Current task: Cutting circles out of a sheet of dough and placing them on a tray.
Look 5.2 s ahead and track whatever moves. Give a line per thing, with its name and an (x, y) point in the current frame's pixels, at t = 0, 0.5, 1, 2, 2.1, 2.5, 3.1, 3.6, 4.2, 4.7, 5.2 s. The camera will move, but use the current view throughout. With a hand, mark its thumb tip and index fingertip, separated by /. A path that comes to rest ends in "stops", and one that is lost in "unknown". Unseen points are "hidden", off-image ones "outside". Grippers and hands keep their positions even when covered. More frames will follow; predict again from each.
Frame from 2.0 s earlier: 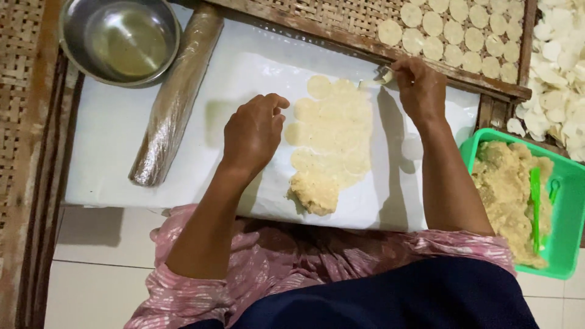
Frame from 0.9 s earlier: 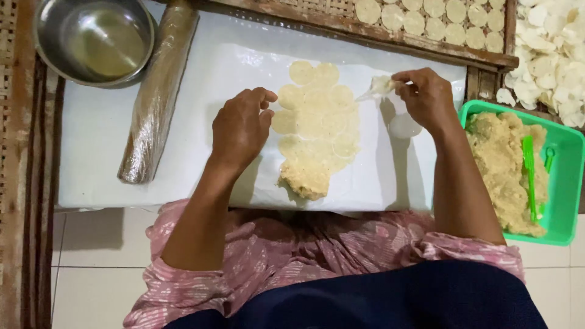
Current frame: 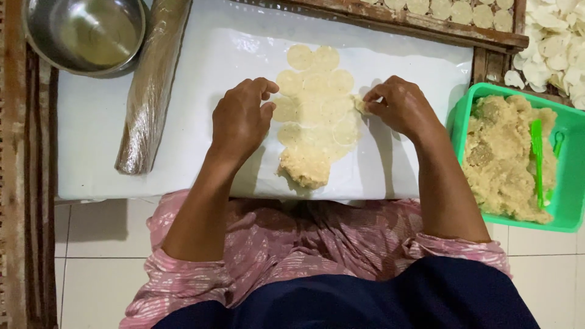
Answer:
thin scrap of dough: (360, 104) (358, 103) (352, 104) (368, 139) (361, 138) (354, 137) (321, 158) hidden hidden hidden hidden
left hand: (267, 108)/(273, 90) (268, 110)/(274, 92) (268, 110)/(274, 92) (273, 112)/(278, 96) (272, 111)/(277, 96) (271, 113)/(276, 97) (270, 113)/(274, 97) (245, 101)/(246, 85) (237, 96)/(237, 78) (237, 98)/(241, 78) (240, 98)/(243, 78)
right hand: (373, 108)/(371, 103) (365, 106)/(367, 95) (362, 111)/(364, 103) (382, 140)/(381, 136) (374, 140)/(372, 134) (362, 140)/(362, 133) (327, 160)/(326, 152) (314, 168)/(316, 164) (324, 82)/(302, 77) (313, 79)/(302, 81) (334, 76)/(335, 70)

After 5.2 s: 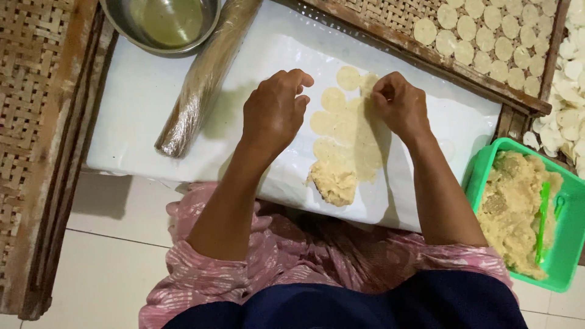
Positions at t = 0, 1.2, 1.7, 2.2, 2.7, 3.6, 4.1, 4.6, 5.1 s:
thin scrap of dough: hidden hidden hidden hidden hidden hidden (368, 123) (393, 118) (351, 183)
right hand: (377, 98)/(379, 93) (338, 184)/(337, 182) (354, 130)/(344, 126) (345, 124)/(332, 114) (346, 118)/(344, 118) (347, 120)/(352, 119) (368, 126)/(374, 119) (409, 125)/(403, 122) (357, 186)/(351, 183)

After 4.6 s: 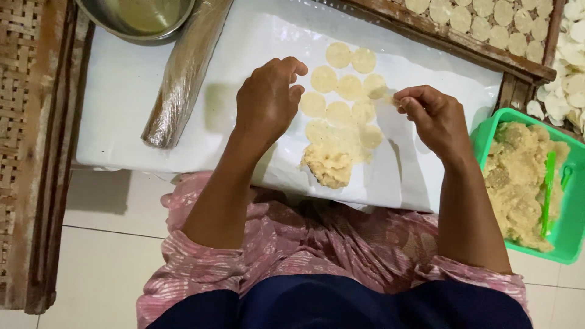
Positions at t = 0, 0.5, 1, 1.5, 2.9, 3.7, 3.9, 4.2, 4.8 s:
thin scrap of dough: (388, 97) (346, 167) hidden hidden hidden hidden hidden hidden hidden
right hand: (404, 103)/(398, 100) (352, 169)/(346, 166) (370, 136)/(360, 134) (362, 137)/(347, 126) (373, 130)/(375, 126) (337, 173)/(341, 169) (350, 162)/(341, 164) (343, 136)/(337, 129) (337, 138)/(337, 135)

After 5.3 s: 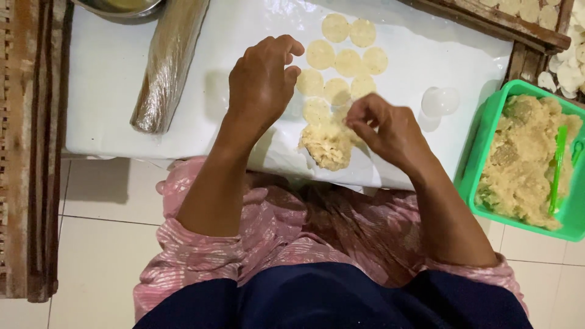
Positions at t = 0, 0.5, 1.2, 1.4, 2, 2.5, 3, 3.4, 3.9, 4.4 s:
round dough disc: (362, 33) (362, 33) (362, 33) (362, 33) (362, 33) (362, 33) (362, 33) (362, 33) (370, 20) (379, 20)
left hand: (291, 73)/(295, 54) (290, 73)/(294, 53) (289, 66)/(290, 72) (292, 64)/(289, 64) (299, 64)/(291, 69) (295, 35)/(276, 57) (284, 42)/(282, 38) (287, 43)/(285, 35) (289, 46)/(287, 33) (292, 50)/(289, 36)
right hand: (349, 125)/(354, 120) (342, 153)/(343, 150) (347, 154)/(348, 156) (338, 158)/(348, 155) (339, 143)/(335, 140) (387, 85)/(386, 76) (375, 42)/(378, 30) (377, 38)/(372, 20) (381, 35)/(373, 39) (390, 30)/(392, 18)

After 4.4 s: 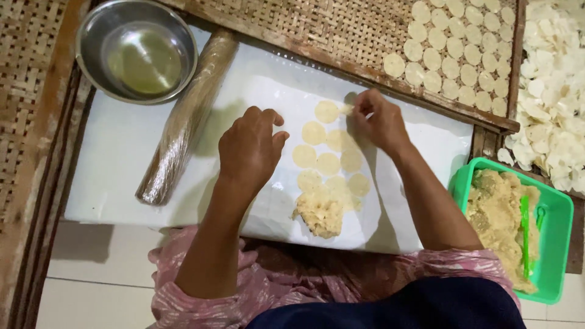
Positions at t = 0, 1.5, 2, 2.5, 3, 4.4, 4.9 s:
round dough disc: (347, 109) (382, 82) (407, 29) (397, 42) (400, 45) (395, 39) (395, 45)
right hand: (357, 115)/(358, 107) (405, 71)/(396, 56) (427, 18)/(422, 4) (416, 35)/(414, 24) (414, 39)/(415, 29) (408, 29)/(408, 10) (409, 45)/(408, 29)

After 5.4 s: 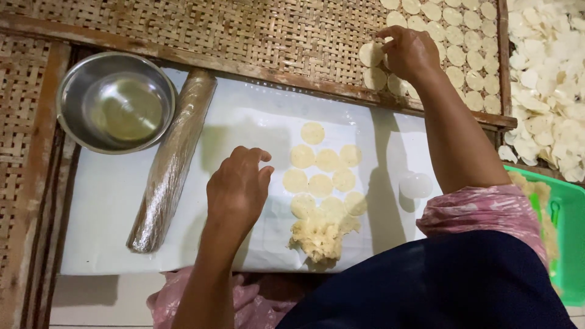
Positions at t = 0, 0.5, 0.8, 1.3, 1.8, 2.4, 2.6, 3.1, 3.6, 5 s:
round dough disc: (350, 155) (350, 155) (350, 155) (350, 155) (350, 155) (345, 154) (343, 152) (345, 150) (348, 146) (363, 22)
left hand: (267, 172)/(265, 159) (268, 174)/(266, 161) (267, 175)/(266, 163) (272, 179)/(263, 179) (270, 176)/(268, 180) (270, 179)/(268, 176) (271, 179)/(267, 176) (269, 180)/(267, 175) (269, 177)/(266, 170) (263, 174)/(259, 168)
right hand: (393, 46)/(381, 36) (381, 64)/(376, 47) (388, 80)/(376, 51) (393, 97)/(399, 93) (360, 164)/(361, 156) (346, 156)/(343, 150) (347, 155)/(342, 146) (353, 154)/(344, 147) (354, 148)/(349, 138) (376, 17)/(376, 6)

